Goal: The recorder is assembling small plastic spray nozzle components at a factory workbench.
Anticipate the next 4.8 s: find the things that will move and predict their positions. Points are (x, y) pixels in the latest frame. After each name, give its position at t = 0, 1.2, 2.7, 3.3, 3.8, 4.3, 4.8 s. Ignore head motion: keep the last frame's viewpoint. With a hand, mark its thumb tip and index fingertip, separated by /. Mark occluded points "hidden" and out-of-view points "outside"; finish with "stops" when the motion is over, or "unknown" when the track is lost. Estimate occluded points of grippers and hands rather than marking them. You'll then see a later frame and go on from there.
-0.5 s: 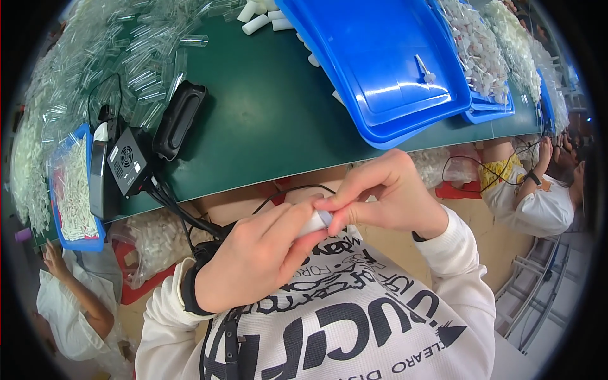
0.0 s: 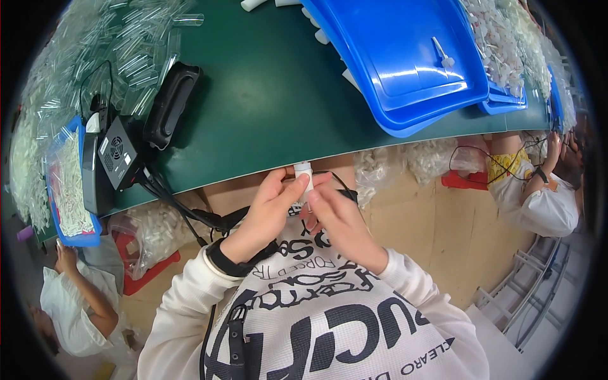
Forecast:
white cylindrical nozzle assembly: (303, 180) (301, 184) (322, 246) (350, 246) (383, 163) hidden hidden
small white spray nozzle with stem: (444, 55) (444, 55) (444, 55) (444, 55) (444, 55) (444, 55) (420, 57)
left hand: (301, 174)/(313, 171) (299, 170)/(310, 175) (301, 241)/(319, 202) (344, 248)/(356, 215) (349, 188)/(335, 138) (221, 38)/(226, 12) (224, 35)/(228, 10)
right hand: (313, 194)/(304, 202) (317, 180)/(292, 213) (340, 260)/(335, 237) (354, 262)/(361, 248) (391, 175)/(389, 162) (462, 83)/(460, 82) (428, 66)/(432, 54)

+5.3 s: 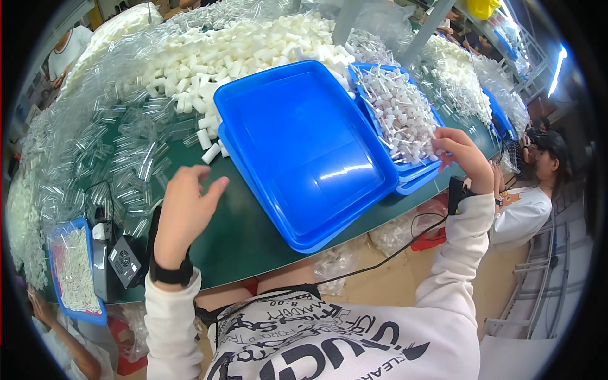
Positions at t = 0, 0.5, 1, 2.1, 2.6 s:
large dark blue plastic tray: (302, 152) (299, 149) (296, 154) (230, 114) (211, 109)
left hand: (224, 181)/(207, 166) (250, 181)/(234, 166) (229, 175)/(216, 165) (123, 153)/(129, 153) (111, 159)/(114, 161)
right hand: (437, 142)/(438, 149) (447, 133)/(448, 134) (440, 125)/(443, 125) (445, 134)/(444, 127) (362, 164)/(357, 161)

